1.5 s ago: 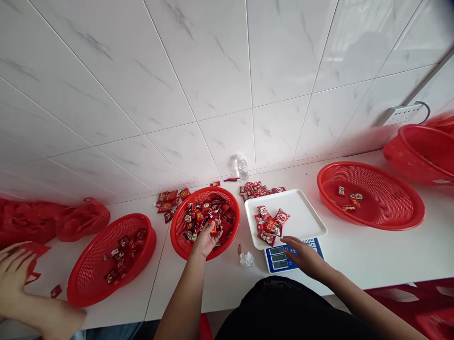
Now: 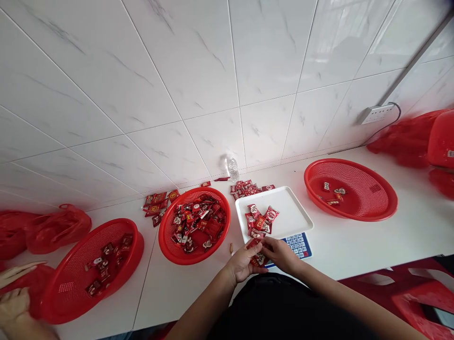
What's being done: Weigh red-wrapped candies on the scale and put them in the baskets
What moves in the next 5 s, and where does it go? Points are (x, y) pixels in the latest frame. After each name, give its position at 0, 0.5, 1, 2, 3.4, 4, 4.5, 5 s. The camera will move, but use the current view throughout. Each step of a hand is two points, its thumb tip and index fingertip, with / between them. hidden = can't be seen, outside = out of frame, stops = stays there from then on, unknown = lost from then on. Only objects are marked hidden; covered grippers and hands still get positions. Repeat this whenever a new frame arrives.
handful of red-wrapped candies: (257, 255) (237, 252) (239, 252) (267, 253) (271, 243) (261, 258) (268, 248) (258, 247)
left hand: (259, 242)/(263, 240) (235, 240)/(238, 238) (238, 240)/(241, 239) (276, 274)/(272, 239) (230, 226)/(242, 235) (254, 230)/(271, 235) (262, 228)/(277, 235) (253, 230)/(265, 235)
right hand: (260, 247)/(260, 251) (261, 234)/(259, 223) (253, 239)/(249, 217) (265, 227)/(254, 233) (269, 227)/(259, 227) (252, 270)/(243, 248) (291, 219)/(288, 207) (335, 210)/(339, 211)

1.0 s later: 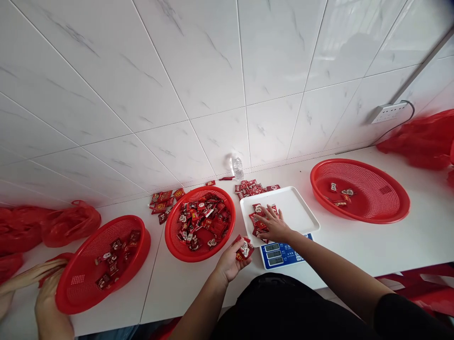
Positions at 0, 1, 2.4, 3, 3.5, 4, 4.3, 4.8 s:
red plastic basket: (360, 191) (360, 191) (360, 191) (360, 191) (360, 191) (359, 186) (373, 188) (351, 192)
handful of red-wrapped candies: (245, 250) (273, 252) (277, 243) (267, 257) (274, 247) (264, 246) stops
left hand: (243, 239)/(246, 238) (283, 273)/(278, 238) (236, 224)/(248, 234) (260, 229)/(277, 235) (268, 227)/(283, 235) (258, 229)/(271, 234) (258, 228)/(270, 233) (255, 229)/(267, 234)
right hand: (258, 238)/(255, 216) (271, 226)/(260, 232) (275, 226)/(265, 226) (258, 268)/(249, 247) (298, 219)/(295, 207) (343, 212)/(347, 212) (339, 222)/(345, 221) (369, 218)/(375, 217)

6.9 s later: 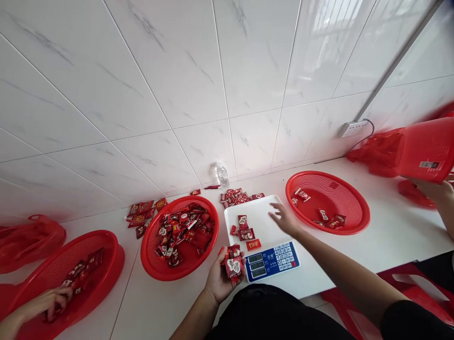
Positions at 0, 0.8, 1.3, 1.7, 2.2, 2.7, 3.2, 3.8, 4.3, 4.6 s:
handful of red-wrapped candies: (234, 264) (229, 266) (231, 266) (233, 264) (234, 265) (231, 268) (234, 264) (240, 257) (251, 233) (251, 234)
small bunch of red-wrapped candies: (246, 232) (244, 225) (258, 234) (258, 234) (305, 203) (301, 200) (301, 200) hidden hidden hidden
red candy packet with white label: hidden hidden hidden (253, 247) (253, 247) (253, 247) (251, 248) (306, 194) hidden hidden
left hand: (229, 248)/(239, 250) (223, 250)/(233, 252) (225, 250)/(234, 251) (229, 248)/(239, 250) (230, 250)/(238, 249) (226, 253)/(235, 253) (229, 249)/(238, 248) (235, 245)/(244, 244) (245, 224)/(249, 228) (239, 225)/(241, 226)
right hand: (272, 212)/(273, 204) (244, 228)/(242, 225) (253, 229)/(256, 223) (255, 238)/(257, 234) (302, 197)/(306, 200) (308, 187)/(306, 187) (250, 256)/(244, 251) (312, 192)/(301, 196) (260, 240)/(260, 227) (261, 242)/(261, 226)

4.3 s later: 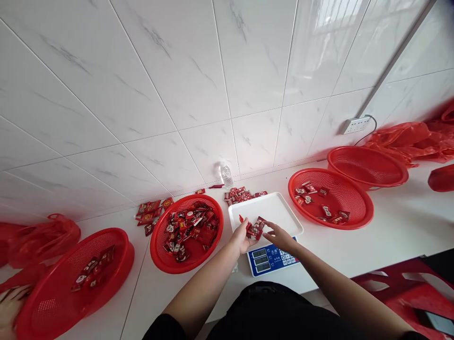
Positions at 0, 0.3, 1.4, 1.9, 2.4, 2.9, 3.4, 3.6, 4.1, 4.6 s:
few red-wrapped candies: hidden hidden hidden hidden hidden (196, 238) (236, 220) (245, 220) (253, 221) (247, 225)
left hand: (248, 218)/(253, 223) (243, 220)/(245, 221) (202, 239)/(201, 235) unknown
right hand: (264, 233)/(263, 222) (265, 236)/(265, 221) (272, 240)/(268, 232) (271, 246)/(267, 240) (270, 248)/(266, 244) (274, 247)/(269, 243) (275, 246)/(269, 242) (283, 244)/(276, 241) (291, 240)/(284, 238) (267, 247)/(259, 237)

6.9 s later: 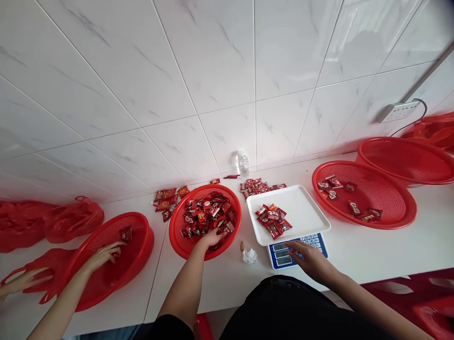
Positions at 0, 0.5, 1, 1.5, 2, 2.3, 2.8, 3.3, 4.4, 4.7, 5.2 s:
long dark red snack packets: (226, 228) (229, 225) (217, 220) (281, 250) (289, 239) (293, 238) (296, 233) (298, 235) (307, 238) (301, 244) (302, 246)
small red-wrapped candy: hidden hidden hidden (267, 275) (266, 263) (250, 255) (258, 255) (262, 250) (260, 246) (258, 239) (267, 232)
left hand: (228, 233)/(224, 231) (235, 235)/(235, 231) (221, 230)/(221, 226) (282, 271)/(283, 265) (274, 253)/(272, 244) (254, 243)/(253, 241) (263, 245)/(262, 238) (268, 241)/(266, 232) (263, 251)/(262, 237) (265, 241)/(263, 235) (273, 236)/(270, 228)
right hand: (291, 252)/(283, 246) (291, 253)/(282, 247) (294, 253)/(285, 246) (284, 254)/(282, 251) (297, 237)/(294, 237) (298, 243)/(295, 243) (304, 238)/(299, 237) (305, 238)/(301, 237) (300, 236)/(290, 234) (295, 243)/(289, 244) (296, 244)/(292, 249)

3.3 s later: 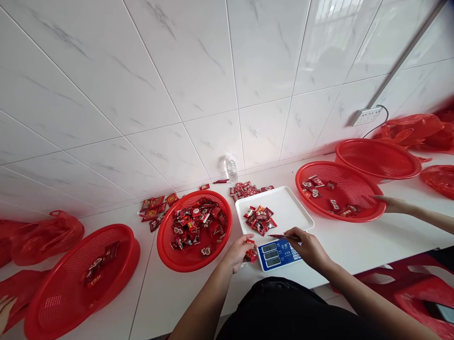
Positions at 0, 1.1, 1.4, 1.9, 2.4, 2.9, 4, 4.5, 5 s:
long dark red snack packets: (282, 237) (290, 239) (285, 245) (286, 247) (262, 254) (235, 257) (238, 258) stops
small red-wrapped candy: (250, 255) (248, 251) (246, 244) (254, 236) hidden hidden hidden hidden hidden
few red-wrapped candies: hidden hidden hidden hidden hidden (260, 215) (273, 201) (323, 188) (328, 183)
left hand: (255, 245)/(254, 236) (251, 255)/(250, 241) (252, 246)/(251, 239) (260, 240)/(258, 232) (261, 243)/(269, 246) (233, 243)/(235, 249) (237, 243)/(239, 252) (242, 241)/(244, 249) (241, 243)/(242, 252)
right hand: (289, 239)/(286, 238) (283, 237)/(275, 237) (279, 244)/(274, 246) (280, 246)/(277, 251) (263, 260)/(256, 240) (255, 231)/(252, 213) (269, 196)/(271, 203) (329, 179)/(325, 178) (264, 226)/(261, 210)

